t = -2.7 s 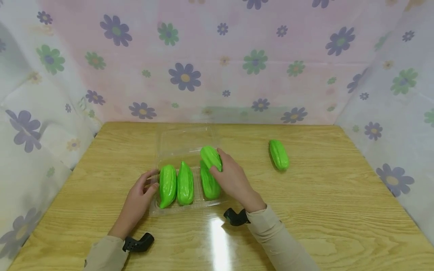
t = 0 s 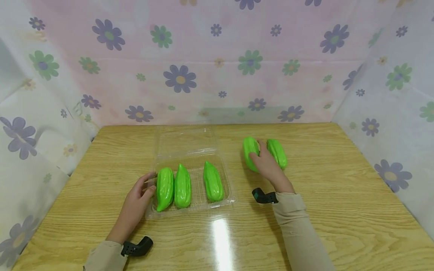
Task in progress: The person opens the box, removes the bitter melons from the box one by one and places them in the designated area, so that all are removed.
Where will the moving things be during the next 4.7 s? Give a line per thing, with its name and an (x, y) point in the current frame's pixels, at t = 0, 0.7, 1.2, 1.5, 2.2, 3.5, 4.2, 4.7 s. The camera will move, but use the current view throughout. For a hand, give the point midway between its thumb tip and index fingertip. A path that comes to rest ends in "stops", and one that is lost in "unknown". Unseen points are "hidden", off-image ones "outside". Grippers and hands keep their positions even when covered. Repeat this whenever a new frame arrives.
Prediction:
green bitter melon: (252, 154) (254, 154) (256, 153) (257, 153) (258, 154) (263, 156) stops
right hand: (259, 144) (261, 147) (264, 148) (264, 148) (266, 151) (268, 144) (242, 147) (229, 151)

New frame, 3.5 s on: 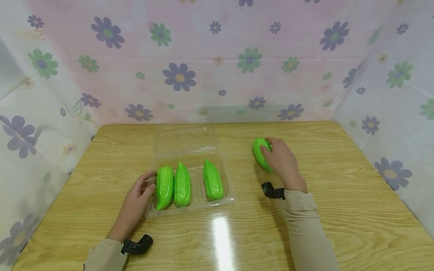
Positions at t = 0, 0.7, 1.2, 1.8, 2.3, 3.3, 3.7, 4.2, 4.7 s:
green bitter melon: (213, 181) (213, 181) (213, 181) (213, 181) (210, 181) (200, 181) stops
right hand: (267, 143) (241, 146) (228, 149) (216, 159) (207, 165) (201, 172) (200, 173) stops

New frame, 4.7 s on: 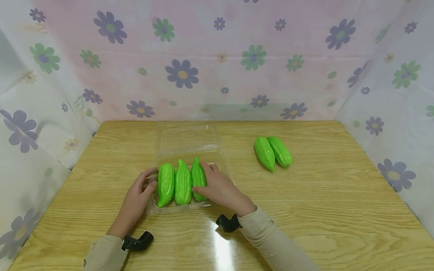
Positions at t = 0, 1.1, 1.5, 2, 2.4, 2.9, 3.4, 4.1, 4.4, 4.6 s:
green bitter melon: (199, 179) (199, 170) (199, 168) (205, 160) (213, 155) (224, 151) (234, 147) (242, 146) (244, 147) (246, 148)
right hand: (200, 175) (202, 167) (203, 163) (209, 156) (216, 150) (228, 146) (239, 142) (247, 140) (249, 142) (250, 143)

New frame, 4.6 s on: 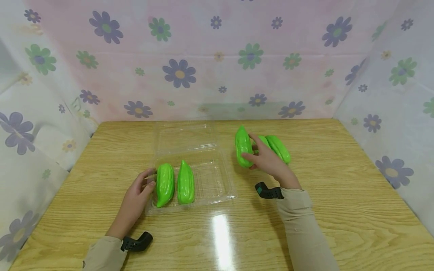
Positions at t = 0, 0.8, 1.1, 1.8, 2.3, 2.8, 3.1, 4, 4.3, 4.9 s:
right hand: (248, 142) (252, 148) (253, 148) (255, 149) (256, 152) (257, 151) (257, 151) (248, 145) (239, 145) (219, 147)

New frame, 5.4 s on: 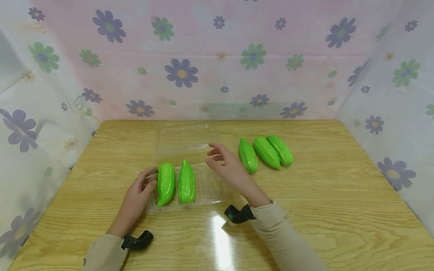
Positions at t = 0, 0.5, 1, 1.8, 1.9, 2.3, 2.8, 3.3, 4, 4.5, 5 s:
green bitter melon: (186, 182) (186, 182) (187, 182) (185, 183) (185, 183) (185, 182) (185, 182) (185, 180) (187, 173) (199, 161) (215, 149)
right hand: (210, 151) (200, 160) (193, 168) (183, 182) (183, 183) (190, 178) (189, 180) (190, 176) (193, 168) (205, 157) (222, 146)

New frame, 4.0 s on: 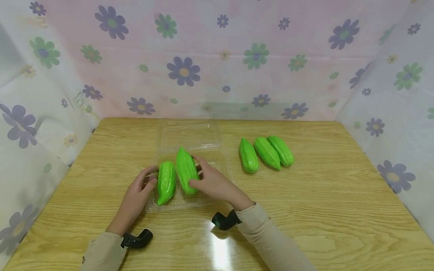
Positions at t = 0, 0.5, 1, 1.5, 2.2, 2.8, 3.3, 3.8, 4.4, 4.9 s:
green bitter melon: (187, 172) (200, 160) (216, 149) (236, 141) (259, 135) (278, 134) (286, 134) (294, 135) (299, 141) (297, 147)
right hand: (193, 167) (206, 156) (223, 145) (243, 136) (269, 130) (288, 130) (297, 131) (306, 133) (311, 139) (309, 143)

